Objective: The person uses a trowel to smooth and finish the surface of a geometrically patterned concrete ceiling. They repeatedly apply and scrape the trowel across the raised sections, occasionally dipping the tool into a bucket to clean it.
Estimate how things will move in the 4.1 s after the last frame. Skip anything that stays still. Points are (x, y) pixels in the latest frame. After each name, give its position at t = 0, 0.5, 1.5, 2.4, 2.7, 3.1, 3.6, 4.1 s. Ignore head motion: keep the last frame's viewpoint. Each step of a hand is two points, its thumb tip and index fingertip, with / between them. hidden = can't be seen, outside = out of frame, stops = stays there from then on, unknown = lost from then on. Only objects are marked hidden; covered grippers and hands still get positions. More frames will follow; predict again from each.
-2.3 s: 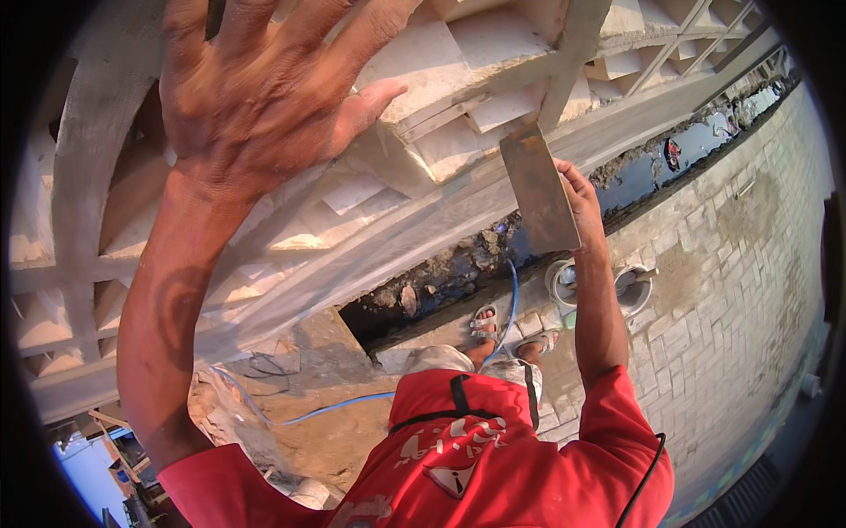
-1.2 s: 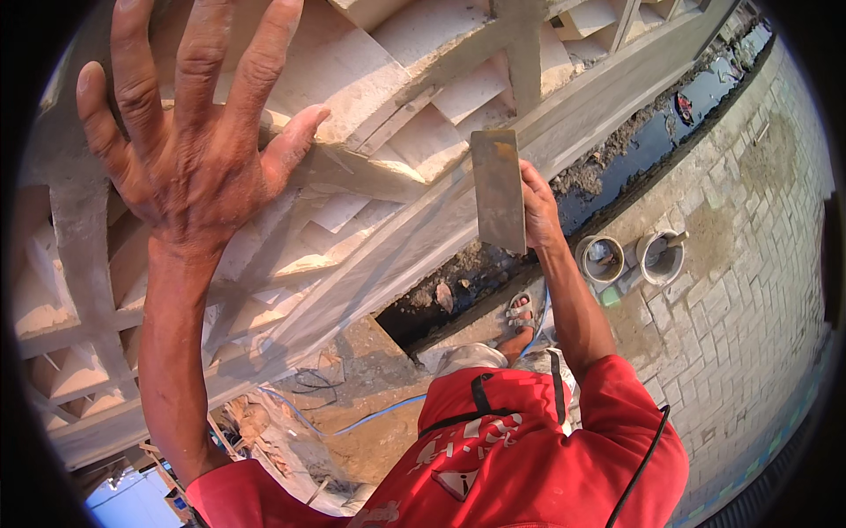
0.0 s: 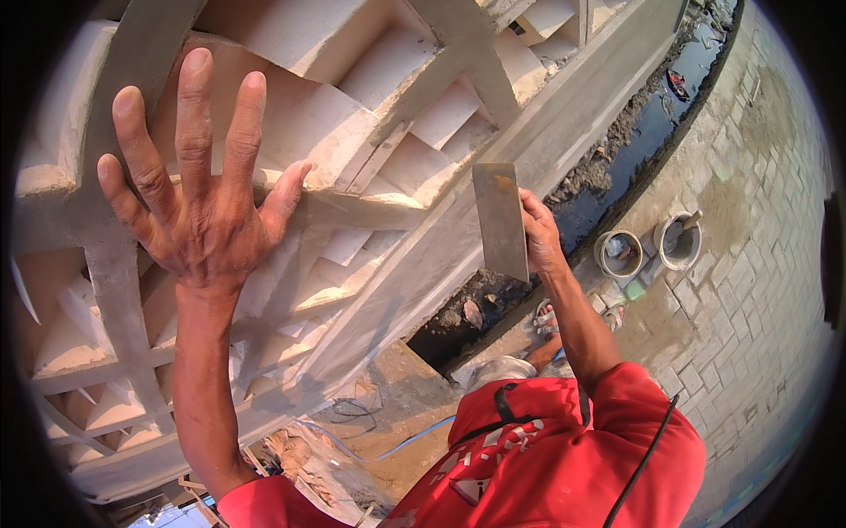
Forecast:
rectangular steel trowel with wooden handle: (500, 220) (488, 215) (482, 207) (483, 187) (419, 240) (494, 197) (400, 273) (545, 204)
right hand: (516, 208)/(502, 191) (502, 203)/(490, 186) (499, 205)/(493, 177) (490, 175)/(497, 152) (426, 241)/(437, 212) (503, 181)/(506, 154) (403, 272)/(415, 240) (557, 191)/(544, 169)

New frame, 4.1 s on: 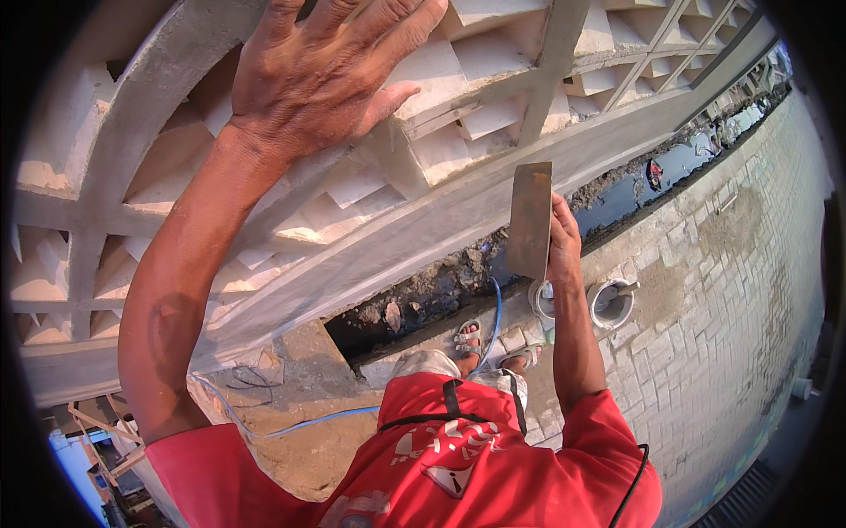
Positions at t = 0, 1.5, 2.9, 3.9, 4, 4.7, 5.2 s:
rectangular steel trowel with wooden handle: (530, 219) (514, 200) (522, 197) (532, 218) (524, 209) (523, 181) (501, 158)
left hand: (416, 81)/(420, 23) (428, 45)/(427, 8) (422, 41)/(410, 15) (397, 82)/(417, 5) (405, 80)/(426, 3) (400, 81)/(414, 3) (406, 82)/(421, 4)
right hand: (545, 211)/(538, 191) (519, 197)/(507, 169) (533, 193)/(518, 165) (545, 213)/(537, 187) (537, 209)/(532, 178) (538, 180)/(539, 156) (508, 160)/(516, 143)

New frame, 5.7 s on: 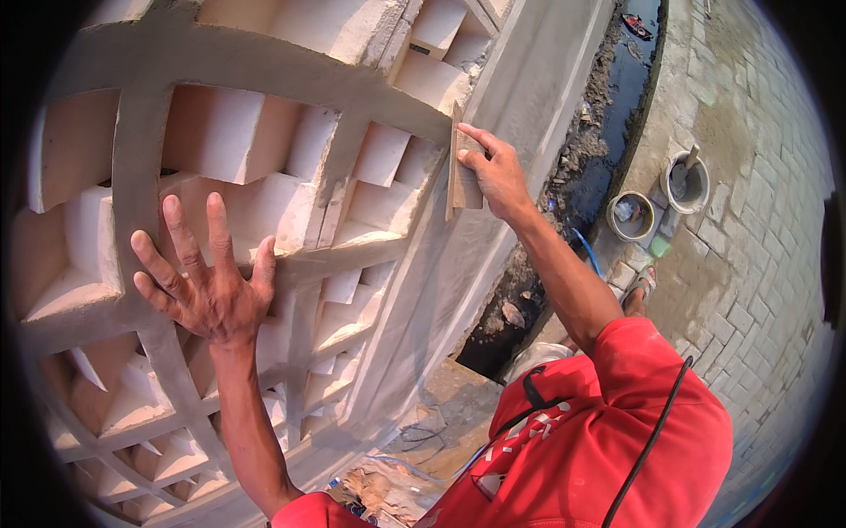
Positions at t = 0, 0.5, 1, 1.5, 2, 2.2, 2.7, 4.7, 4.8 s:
rectangular steel trowel with wooden handle: (461, 164) (414, 318) (588, 249) (627, 328) (617, 318) (621, 299) (687, 254) (690, 232) (684, 230)
left hand: (265, 237)/(217, 194) (269, 236)/(218, 191) (282, 293)/(217, 263) (528, 394)/(518, 388) (487, 343)/(454, 338) (447, 313)/(404, 320) (431, 278)/(393, 302) (589, 316)/(587, 321) (590, 319)/(588, 322)
right hand: (463, 161)/(459, 135) (419, 307)/(412, 279) (594, 238)/(583, 228) (633, 338)/(632, 319) (622, 308)/(618, 309) (628, 285)/(622, 287) (691, 243)/(684, 246) (699, 222)/(690, 224) (694, 221)/(685, 223)

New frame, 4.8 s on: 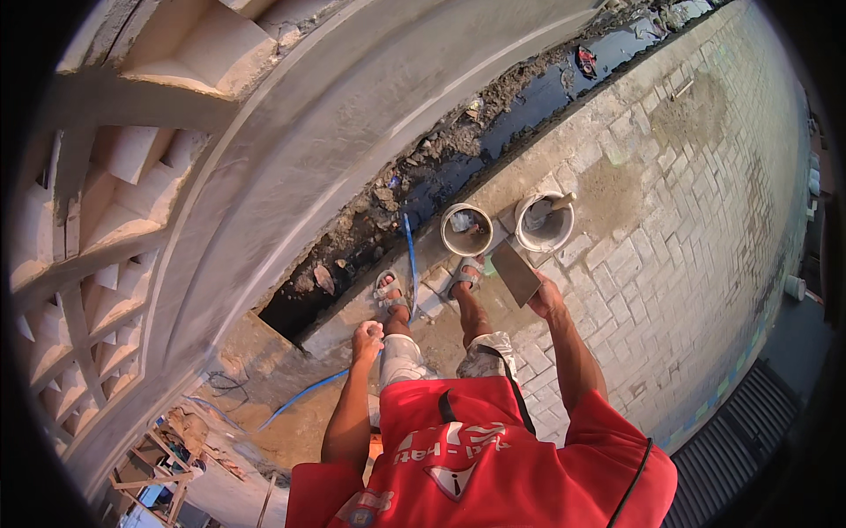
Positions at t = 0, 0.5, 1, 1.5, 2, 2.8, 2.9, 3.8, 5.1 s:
rectangular steel trowel with wooden handle: (516, 273) (468, 225) (484, 243) (227, 229) (208, 195) (267, 178) (267, 173) (199, 226) (285, 101)
left hand: (381, 325)/(379, 326) (401, 352)/(387, 341) (377, 341)/(375, 335) (325, 337)/(326, 333) (317, 341)/(320, 340) (311, 336)/(314, 333) (309, 337)/(313, 335) (301, 345)/(304, 342) (331, 342)/(335, 338)
right hand: (532, 269)/(521, 266) (466, 233)/(469, 236) (496, 249)/(491, 233) (270, 248)/(229, 216) (236, 206)/(206, 170) (272, 215)/(302, 151) (268, 204)/(302, 142) (190, 248)/(226, 197) (308, 98)/(284, 100)

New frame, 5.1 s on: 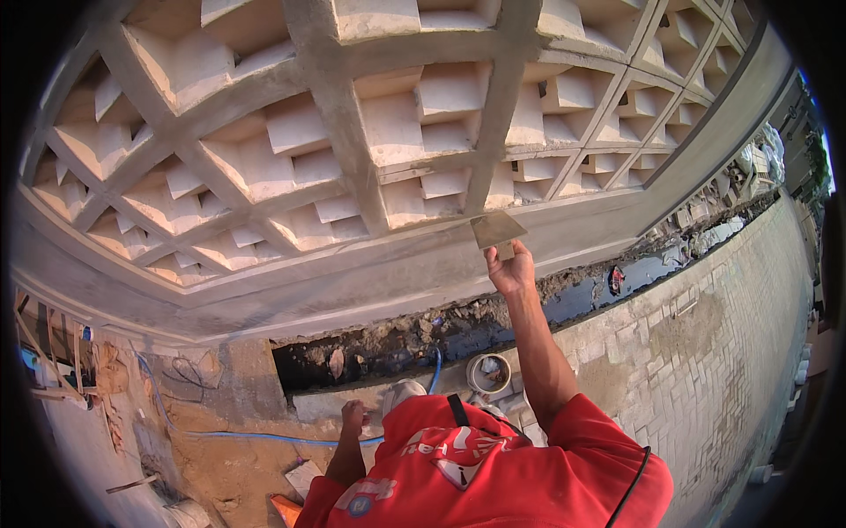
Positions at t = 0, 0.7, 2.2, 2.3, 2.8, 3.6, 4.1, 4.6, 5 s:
rectangular steel trowel with wooden handle: (498, 231) (507, 140) (500, 249) (498, 242) (482, 220) (489, 222) (533, 208) (471, 238) (451, 235)
left hand: (360, 400)/(361, 400) (362, 418)/(363, 418) (355, 434)/(353, 433) (343, 424)/(343, 423) (340, 418)/(343, 418) (343, 418)/(346, 418) (343, 414)/(345, 414) (331, 415)/(333, 416) (321, 412)/(323, 413)
right hand: (508, 237)/(499, 230) (516, 157)/(497, 152) (515, 245)/(504, 239) (510, 242)/(501, 235) (491, 216)/(483, 209) (499, 222)/(489, 213) (544, 214)/(531, 198) (482, 241)/(489, 221) (460, 234)/(476, 219)

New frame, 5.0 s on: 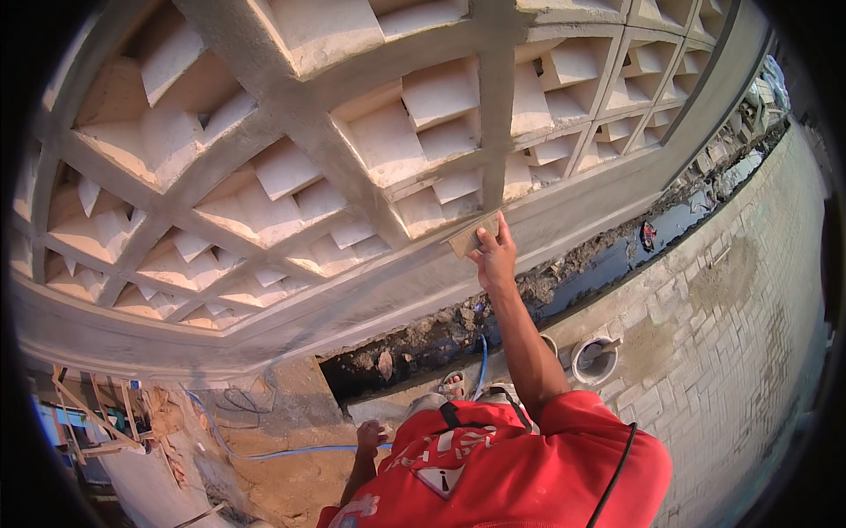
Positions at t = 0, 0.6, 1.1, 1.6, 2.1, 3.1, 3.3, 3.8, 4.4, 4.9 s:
rectangular steel trowel with wooden handle: (473, 234) (483, 225) (512, 221) (548, 192) (519, 216) (560, 220) (543, 215) (514, 216) (545, 269) (484, 165)
left hand: (375, 422)/(377, 422) (361, 415)/(362, 414) (380, 422)/(382, 422) (389, 417)/(391, 416) (395, 427)/(397, 428) (399, 405)/(400, 403) (387, 404)/(386, 399) (390, 416)/(385, 415) (404, 412)/(405, 411) (441, 434)/(439, 433)
right hand: (481, 232)/(496, 212) (500, 222)/(496, 200) (524, 216)/(515, 210) (559, 193)/(537, 184) (527, 214)/(514, 208) (575, 218)/(557, 205) (566, 207)/(547, 193) (525, 224)/(522, 182) (557, 270)/(550, 236) (485, 188)/(490, 140)

